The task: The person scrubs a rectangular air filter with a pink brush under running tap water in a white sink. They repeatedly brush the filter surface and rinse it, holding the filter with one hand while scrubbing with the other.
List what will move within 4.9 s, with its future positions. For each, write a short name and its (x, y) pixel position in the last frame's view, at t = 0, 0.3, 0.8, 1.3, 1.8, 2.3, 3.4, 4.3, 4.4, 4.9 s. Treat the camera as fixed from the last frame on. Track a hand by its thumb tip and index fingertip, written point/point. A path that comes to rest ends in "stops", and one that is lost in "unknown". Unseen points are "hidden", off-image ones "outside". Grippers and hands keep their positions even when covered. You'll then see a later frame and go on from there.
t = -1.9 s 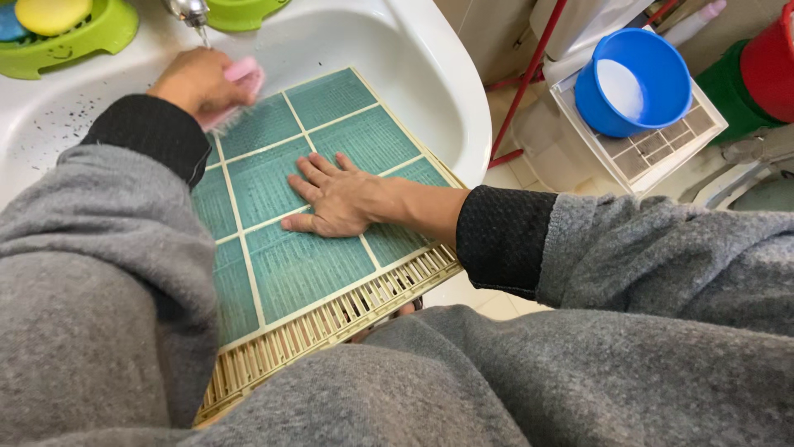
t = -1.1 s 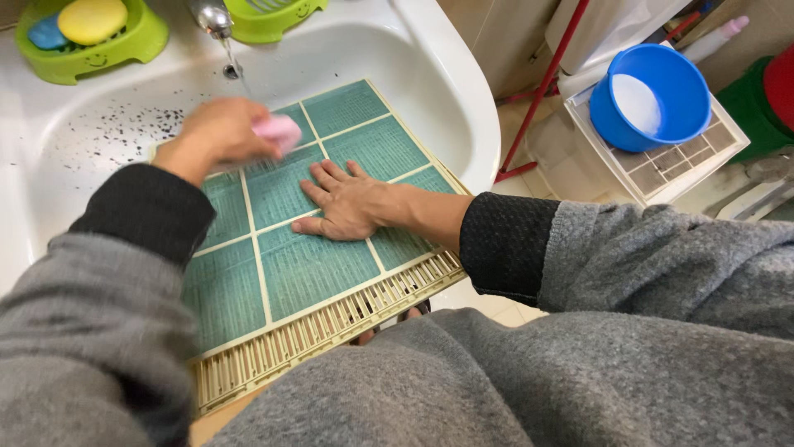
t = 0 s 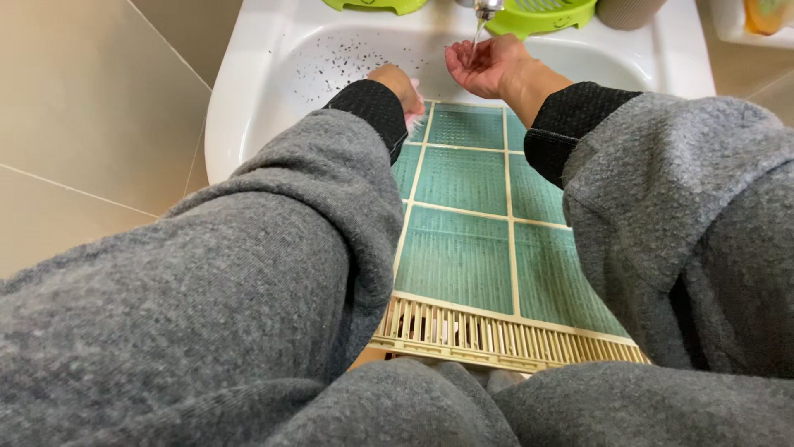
pink scrub brush: (413, 109) (417, 105) (415, 104) (407, 101) (458, 143) (472, 145) (509, 133) (481, 117) (471, 110) (464, 95)
left hand: (428, 110)/(412, 105) (427, 108)/(410, 102) (426, 108)/(408, 101) (417, 104)/(399, 97) (464, 155)/(464, 131) (467, 160)/(471, 137) (509, 145)/(504, 126) (477, 131)/(468, 116) (474, 120)/(461, 111) (470, 113)/(455, 100)
right hand: (481, 48)/(470, 41) (463, 52)/(446, 72) (466, 34)/(458, 34) (466, 92)/(456, 118) (503, 221)/(521, 181) (497, 222)/(511, 167) (502, 222)/(509, 167) (502, 221)/(510, 163) (503, 222)/(510, 165) (500, 222)/(511, 169)

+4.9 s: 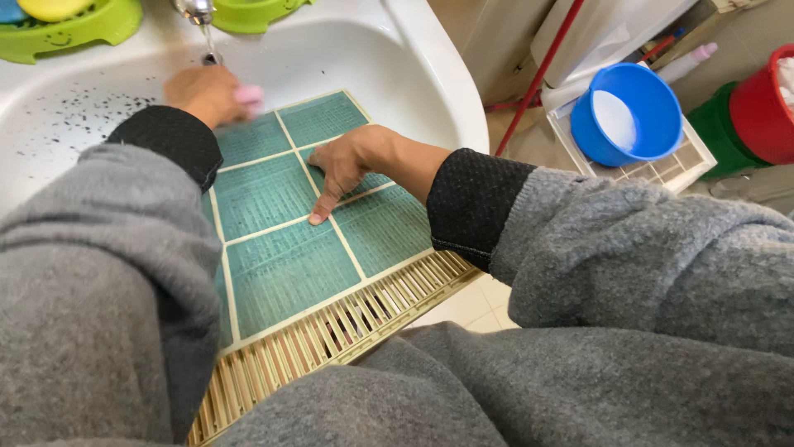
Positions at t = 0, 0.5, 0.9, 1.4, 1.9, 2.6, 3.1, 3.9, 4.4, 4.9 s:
pink scrub brush: (242, 101) (238, 95) (274, 91) (239, 91) (209, 103) (186, 117) (177, 109) (210, 99) (183, 161) (212, 200)
left hand: (258, 118)/(235, 109) (272, 111)/(255, 103) (272, 112)/(260, 93) (250, 109)/(227, 95) (219, 119)/(204, 108) (243, 151)/(233, 137) (202, 105)/(196, 75) (234, 104)/(214, 86) (212, 183)/(209, 155) (231, 218)/(240, 189)

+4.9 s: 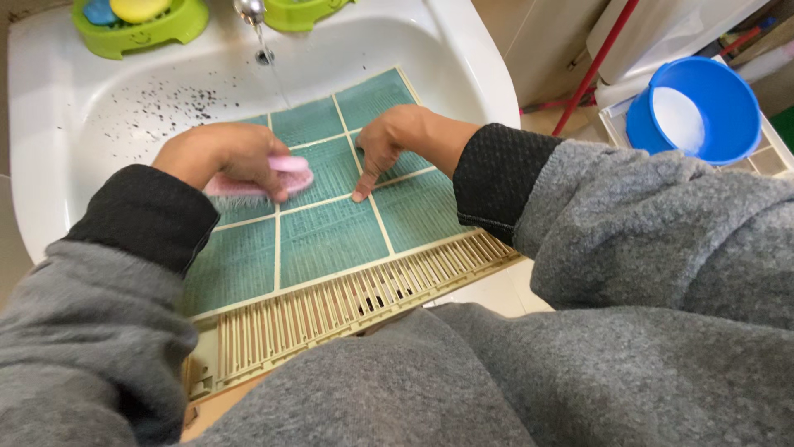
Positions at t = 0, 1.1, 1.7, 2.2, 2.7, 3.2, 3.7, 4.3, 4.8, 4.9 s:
pink scrub brush: (263, 178) (302, 132) (297, 90) (273, 107) (274, 132) (284, 95) (286, 116) (263, 110) (257, 152) (245, 144)
left hand: (278, 194)/(288, 170) (318, 147)/(312, 129) (307, 109)/(293, 87) (287, 123)/(273, 108) (286, 145)/(276, 132) (285, 94)/(266, 88) (282, 127)/(281, 130) (268, 137)/(264, 118) (273, 137)/(247, 131) (269, 131)/(253, 133)
right hand: (360, 205)/(370, 148) (356, 208)/(376, 157) (356, 206)/(370, 159) (355, 210)/(367, 151) (353, 210)/(367, 151) (359, 209)/(379, 166) (297, 82)/(311, 96) (294, 27)/(274, 20) (242, 62)/(241, 87) (261, 87)/(264, 108)

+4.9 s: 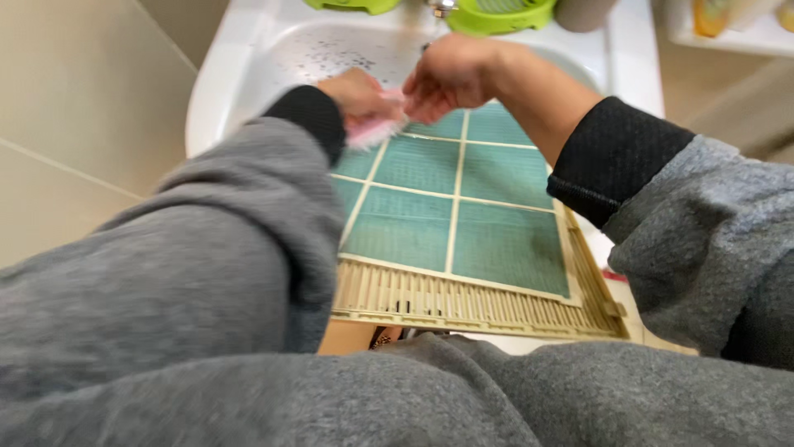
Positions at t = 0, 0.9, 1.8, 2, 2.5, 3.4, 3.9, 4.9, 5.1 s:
pink scrub brush: (376, 120) (337, 116) (349, 126) (350, 81) (409, 90) (401, 97) (378, 109) (414, 73) (430, 140)
green mesh air filter: (417, 164) (420, 162) (422, 165) (430, 167) (451, 171) (447, 166) (443, 166) stops
left hand: (400, 115)/(385, 114) (339, 146)/(342, 124) (346, 143)/(349, 124) (358, 99)/(347, 81) (418, 98)/(415, 83) (405, 110)/(405, 93) (390, 127)/(387, 116) (436, 84)/(422, 73) (429, 152)/(447, 123)
right hand: (409, 76)/(403, 94) (442, 191)/(466, 144) (443, 190)/(459, 145) (453, 196)/(471, 148) (467, 201)/(495, 160) (461, 199)/(491, 159) (459, 201)/(488, 158) (452, 200)/(486, 161) (453, 199)/(488, 182)

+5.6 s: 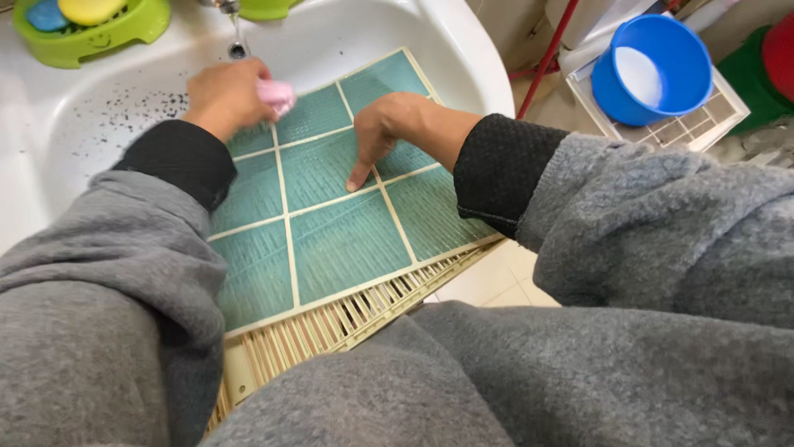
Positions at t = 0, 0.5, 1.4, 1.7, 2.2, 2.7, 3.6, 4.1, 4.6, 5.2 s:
pink scrub brush: (267, 99) (246, 75) (276, 77) (252, 80) (204, 148) (193, 131) (309, 111) (222, 75) (263, 154) (231, 74)
left hand: (289, 119)/(279, 79) (275, 75)/(251, 57) (290, 87)/(287, 77) (265, 83)/(246, 87) (211, 152)/(201, 155) (211, 125)/(189, 121) (303, 132)/(290, 108) (253, 62)/(242, 62) (286, 171)/(281, 139) (265, 58)/(242, 72)
right hand: (360, 192)/(385, 161) (358, 198)/(383, 161) (354, 197)/(375, 160) (354, 198)/(375, 170) (412, 104)/(417, 97) (448, 65)/(455, 52) (435, 68)/(440, 40) (441, 76)/(432, 51) (441, 75)/(440, 40) (443, 73)/(447, 30)

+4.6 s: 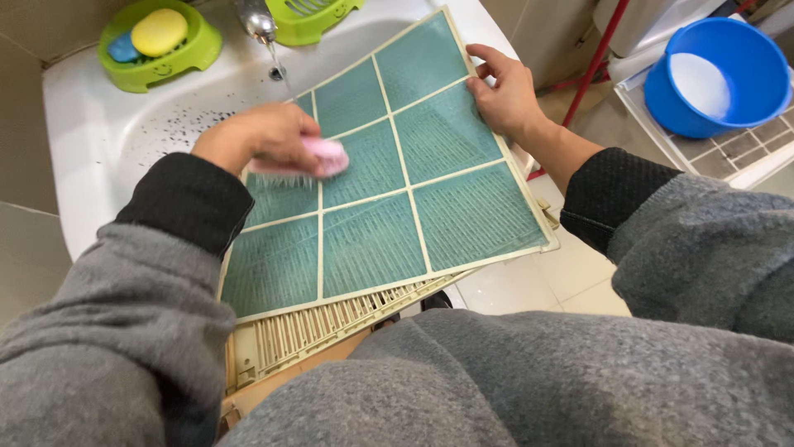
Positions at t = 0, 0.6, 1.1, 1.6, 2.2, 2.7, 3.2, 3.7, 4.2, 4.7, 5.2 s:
pink scrub brush: (304, 160) (278, 89) (342, 125) (257, 85) (284, 166) (300, 142) (255, 74) (322, 145) (315, 149) (259, 82) (316, 134)
left hand: (325, 175)/(320, 146) (307, 73)/(287, 87) (356, 147)/(341, 109) (286, 64)/(261, 74) (311, 184)/(304, 146) (311, 164)/(298, 125) (271, 45)/(259, 66) (354, 154)/(338, 125) (344, 146)/(323, 122) (281, 59)/(261, 70) (349, 144)/(329, 127)
right hand: (471, 81)/(470, 47) (473, 78)/(476, 37) (471, 82)/(476, 33) (466, 76)/(473, 28) (464, 77)/(469, 29) stops

